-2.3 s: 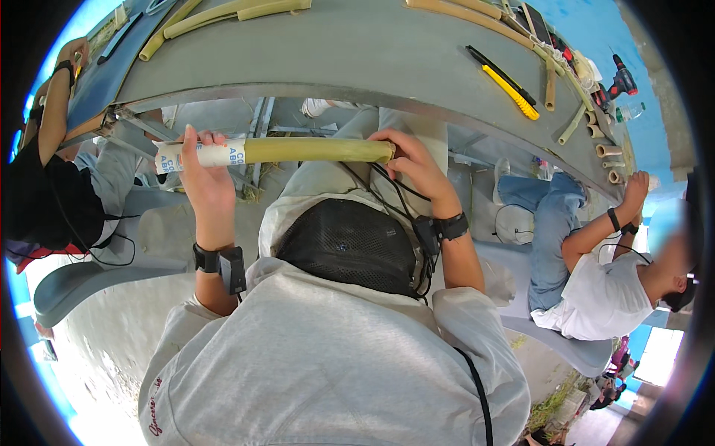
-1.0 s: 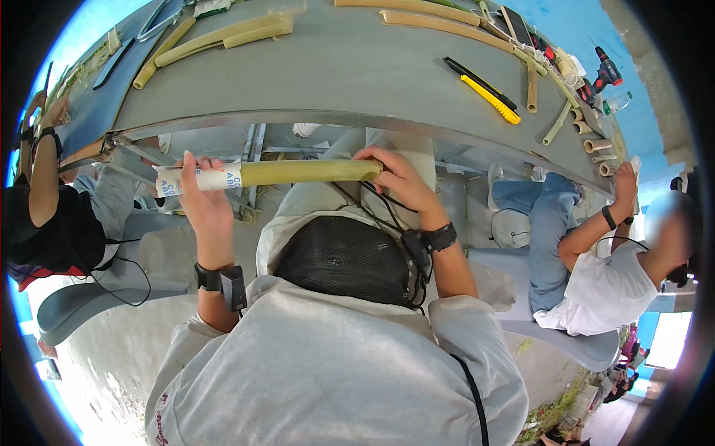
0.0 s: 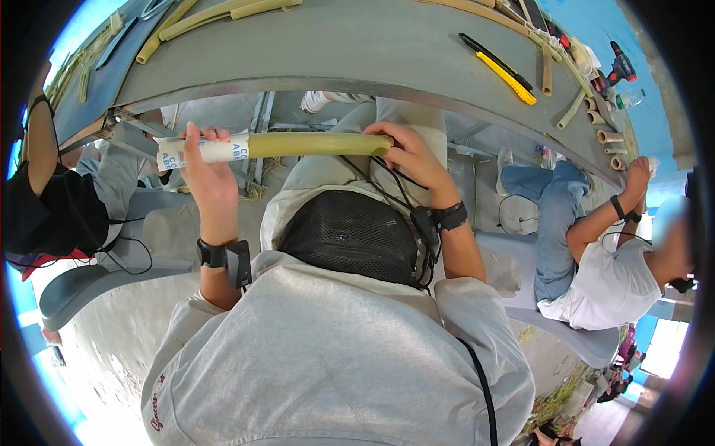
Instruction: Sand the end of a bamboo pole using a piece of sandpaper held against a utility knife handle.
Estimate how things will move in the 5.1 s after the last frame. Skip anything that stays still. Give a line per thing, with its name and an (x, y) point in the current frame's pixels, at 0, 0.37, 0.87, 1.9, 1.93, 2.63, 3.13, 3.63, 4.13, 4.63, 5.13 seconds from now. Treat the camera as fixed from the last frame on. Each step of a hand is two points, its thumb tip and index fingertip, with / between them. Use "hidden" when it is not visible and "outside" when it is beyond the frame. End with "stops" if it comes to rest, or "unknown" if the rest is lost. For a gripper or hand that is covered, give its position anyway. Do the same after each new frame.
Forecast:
green bamboo pole: (277, 144) (274, 145) (290, 150) (261, 149) (255, 148) (244, 144) (234, 143) (229, 140) (222, 140) (227, 140) (228, 139)
white-backed printed sandpaper: (202, 151) (205, 150) (216, 151) (192, 147) (208, 144) (166, 150) (228, 144) (237, 144) (230, 143) (234, 142) (239, 144)
left hand: (190, 129)/(192, 135) (196, 129)/(195, 134) (203, 129)/(205, 135) (193, 115)/(199, 129) (207, 115)/(212, 130) (172, 118)/(177, 136) (235, 127)/(231, 134) (257, 128)/(244, 135) (251, 128)/(239, 135) (257, 129)/(245, 134) (264, 129)/(252, 133)
right hand: (385, 154)/(368, 138) (381, 153)/(367, 136) (393, 172)/(387, 149) (337, 179)/(344, 155) (332, 183)/(338, 158) (328, 173)/(337, 150) (337, 171)/(339, 157) (399, 146)/(398, 148) (401, 151)/(392, 155) (393, 219)/(371, 222) (394, 179)/(383, 181)

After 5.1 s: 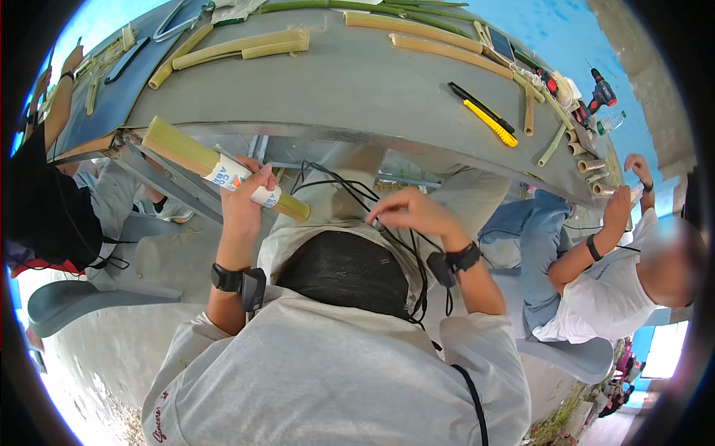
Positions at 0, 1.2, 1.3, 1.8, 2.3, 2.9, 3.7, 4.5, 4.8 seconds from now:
green bamboo pole: (232, 176) (238, 179) (237, 180) (252, 173) (229, 169) (230, 188) (241, 165) (324, 180) (278, 152)
white-backed printed sandpaper: (242, 182) (247, 184) (247, 186) (277, 192) (265, 192) (202, 180) (270, 188) (307, 218) (280, 196)
left hand: (267, 170)/(255, 172) (270, 174)/(261, 178) (270, 175)/(261, 180) (296, 187)/(287, 187) (289, 190)/(276, 188) (225, 164)/(213, 171) (291, 190)/(280, 189) (331, 222)/(320, 214) (306, 217)/(294, 208)
right hand: (386, 221)/(375, 223) (387, 192)/(386, 196) stops

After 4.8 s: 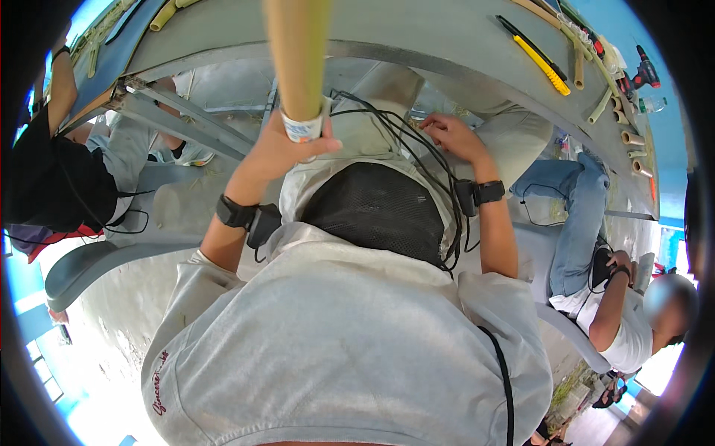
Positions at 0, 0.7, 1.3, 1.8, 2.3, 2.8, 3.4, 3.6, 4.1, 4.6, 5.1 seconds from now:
green bamboo pole: (301, 78) (237, 99) (292, 79) (263, 92) (255, 94) (272, 96) (280, 95) (260, 104) (238, 116) (245, 115) (250, 111)
white-backed printed sandpaper: (304, 126) (181, 84) (312, 108) (269, 94) (210, 67) (231, 67) (307, 120) (297, 126) (286, 137) (298, 133) (302, 132)
left hand: (334, 148)/(320, 139) (218, 66)/(206, 70) (343, 110)/(327, 107) (309, 99)/(290, 93) (243, 54)/(235, 53) (245, 50)/(248, 67) (334, 134)/(320, 130) (323, 140)/(307, 136) (310, 141)/(298, 140) (322, 140)/(310, 139) (326, 138)/(316, 137)
right hand: (427, 130)/(423, 131) (426, 130)/(423, 130) (427, 131)/(425, 130) (427, 131)/(424, 132) (426, 129)/(423, 129) (425, 130)/(423, 130) (433, 128)/(426, 131) (454, 120)/(444, 121) (440, 119)/(432, 120) (461, 130)/(452, 130) (467, 134)/(457, 133)

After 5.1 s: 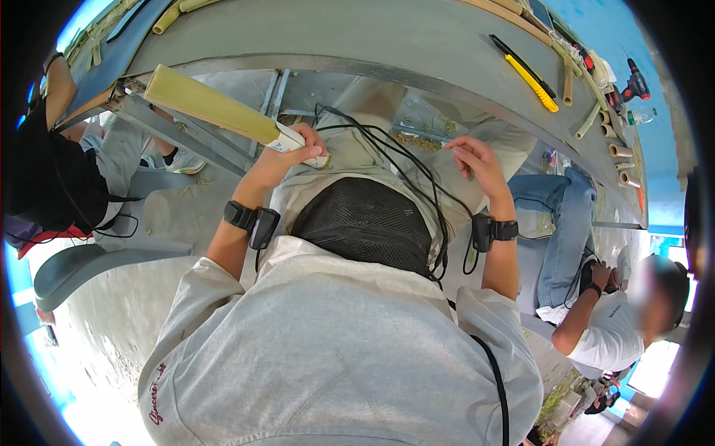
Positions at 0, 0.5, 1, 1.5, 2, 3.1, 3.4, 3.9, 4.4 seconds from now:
green bamboo pole: (246, 122) (245, 120) (194, 120) (235, 117) (240, 104) (245, 109) (264, 114) (244, 122) (216, 123)
white-backed printed sandpaper: (296, 145) (294, 144) (261, 123) (218, 116) (191, 104) (248, 108) (169, 110) (172, 119) (198, 121)
left hand: (320, 151)/(310, 150) (315, 149)/(305, 148) (265, 134)/(267, 132) (188, 109)/(210, 121) (178, 89)/(187, 109) (217, 79)/(221, 99) (150, 94)/(161, 106) (153, 111)/(161, 128) (161, 105)/(174, 119)
right hand: (456, 150)/(447, 149) (454, 148)/(446, 148) (413, 149)/(400, 132) (364, 168)/(380, 141) (357, 152)/(369, 128) (342, 169)/(355, 142) (367, 153)/(375, 134) (355, 155)/(354, 141) (330, 157)/(331, 142)

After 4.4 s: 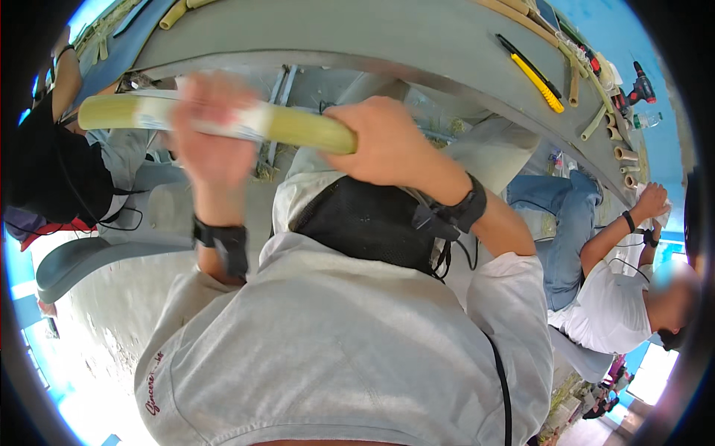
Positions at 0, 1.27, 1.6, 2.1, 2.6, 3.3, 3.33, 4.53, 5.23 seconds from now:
green bamboo pole: (221, 117) (238, 97) (247, 108) (247, 105) (236, 111) (224, 111) (239, 110) (209, 110) (243, 127)
white-backed printed sandpaper: (203, 115) (215, 93) (150, 113) (169, 108) (137, 115) (186, 109) (156, 110) (242, 115) (149, 124)
left hand: (166, 99)/(179, 112) (210, 72)/(209, 89) (136, 97)/(141, 109) (158, 81)/(162, 97) (120, 95)/(134, 112) (214, 70)/(219, 92) (169, 72)/(179, 92) (251, 104)/(247, 111) (154, 97)/(159, 106)
right hand: (335, 153)/(336, 138) (350, 146)/(350, 131) (361, 140)/(375, 120) (341, 147)/(355, 120) (342, 147)/(357, 127) (339, 155)/(347, 132) (351, 151)/(361, 130) (335, 157)/(331, 122) (356, 159)/(354, 129)

